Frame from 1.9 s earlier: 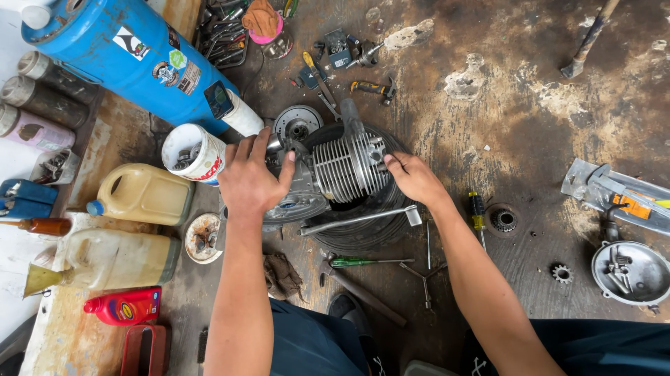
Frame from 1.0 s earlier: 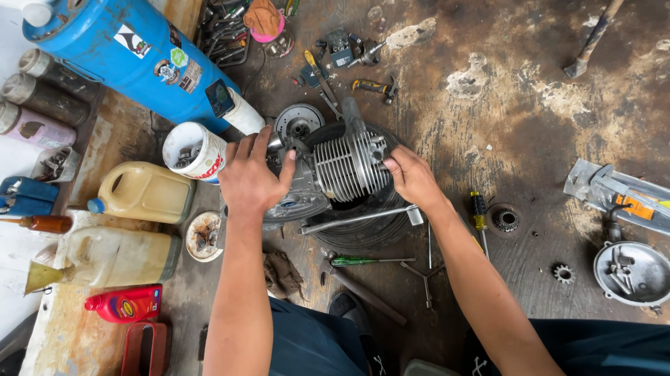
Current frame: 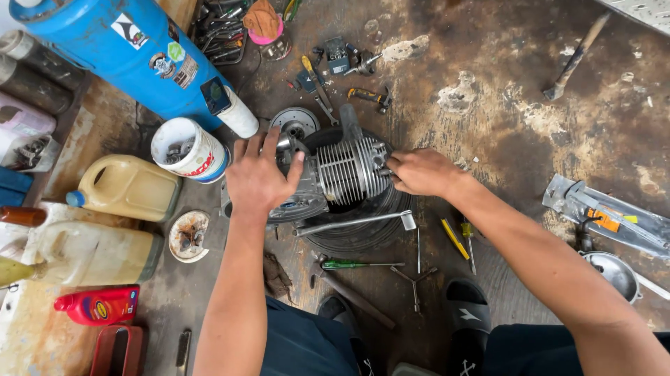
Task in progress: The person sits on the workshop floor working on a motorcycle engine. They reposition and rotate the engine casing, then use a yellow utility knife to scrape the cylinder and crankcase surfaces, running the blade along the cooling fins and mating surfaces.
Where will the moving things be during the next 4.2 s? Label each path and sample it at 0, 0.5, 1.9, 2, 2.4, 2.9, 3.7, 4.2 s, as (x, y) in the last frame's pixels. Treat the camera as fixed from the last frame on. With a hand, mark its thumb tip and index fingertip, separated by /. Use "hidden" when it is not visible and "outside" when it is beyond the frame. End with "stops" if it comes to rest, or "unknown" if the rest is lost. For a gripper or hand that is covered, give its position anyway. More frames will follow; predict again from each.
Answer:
grey metal motorcycle engine with finned cylinder: (318, 180) (318, 180) (328, 174) (326, 170) (325, 171) (351, 171) (360, 158) (353, 154)
left hand: (300, 153)/(277, 127) (305, 173)/(283, 136) (234, 195)/(255, 193) (233, 192)/(247, 191) (219, 169)/(237, 167) (261, 149)/(269, 157) (277, 131)/(287, 142) (252, 154)/(269, 151)
right hand: (396, 178)/(395, 167) (408, 196)/(401, 176) (420, 157)/(392, 147) (415, 153)/(389, 144) (438, 126)/(411, 127) (461, 133)/(430, 138) (461, 123)/(429, 140) (474, 85)/(441, 99)

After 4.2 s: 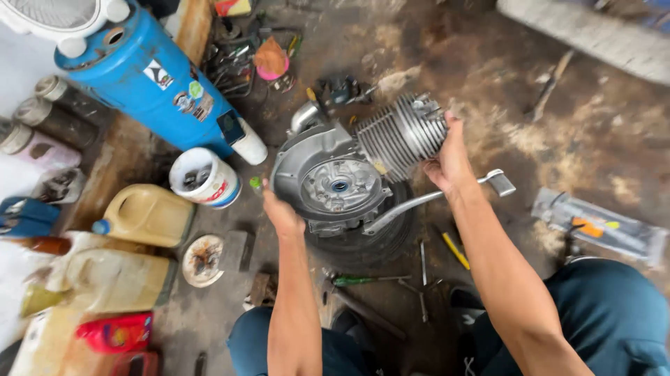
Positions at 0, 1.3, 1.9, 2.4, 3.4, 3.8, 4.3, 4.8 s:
grey metal motorcycle engine with finned cylinder: (354, 169) (349, 187) (350, 182) stops
left hand: (263, 176)/(276, 173) (286, 190)/(288, 193) (283, 190)/(291, 186) (282, 188)/(287, 188) (277, 194)/(283, 186) stops
right hand: (449, 106)/(424, 118) (449, 149)/(423, 149) (444, 145)/(420, 147) (440, 150)/(418, 151) stops

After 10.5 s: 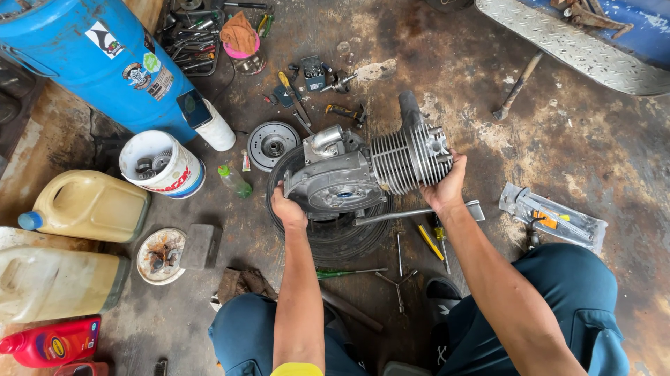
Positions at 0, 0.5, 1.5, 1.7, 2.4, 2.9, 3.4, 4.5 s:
grey metal motorcycle engine with finned cylinder: (364, 172) (364, 172) (347, 166) (330, 175) (333, 174) (328, 157) (345, 159) (319, 188)
left hand: (283, 179)/(286, 173) (282, 178)/(286, 175) (248, 181)/(259, 183) (240, 190)/(251, 199) (246, 179)/(252, 193) (236, 171)/(240, 171) (265, 150)/(271, 160) (234, 205)/(244, 200)
right hand: (452, 147)/(429, 149) (452, 147)/(429, 149) (436, 145)/(408, 141) (409, 157)/(385, 155) (412, 158)/(384, 156) (419, 145)/(389, 137) (429, 161)/(403, 158) (397, 165)/(376, 168)

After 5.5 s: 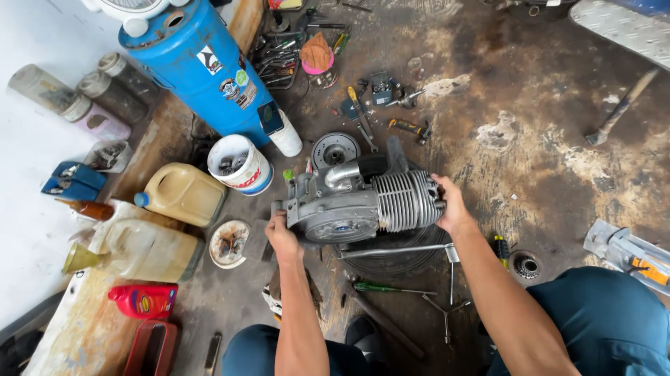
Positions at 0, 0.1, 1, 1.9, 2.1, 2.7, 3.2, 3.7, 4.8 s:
grey metal motorcycle engine with finned cylinder: (360, 207) (359, 207) (340, 207) (353, 212) (354, 212) (353, 211) (352, 211) (352, 206) (359, 187)
left hand: (282, 214)/(288, 221) (278, 216)/(286, 216) (262, 212)/(268, 218) (269, 209)/(279, 211) (267, 211)/(280, 213) (264, 211)/(280, 214) (263, 213)/(280, 216) (265, 203)/(275, 212) (281, 186)/(287, 188)
right hand: (433, 173)/(422, 180) (429, 176)/(420, 183) (404, 180)/(402, 188) (424, 184)/(420, 192) (423, 186)/(418, 193) (423, 185)/(418, 193) (422, 185)/(418, 193) (426, 184)/(420, 190) (430, 167)/(423, 176)

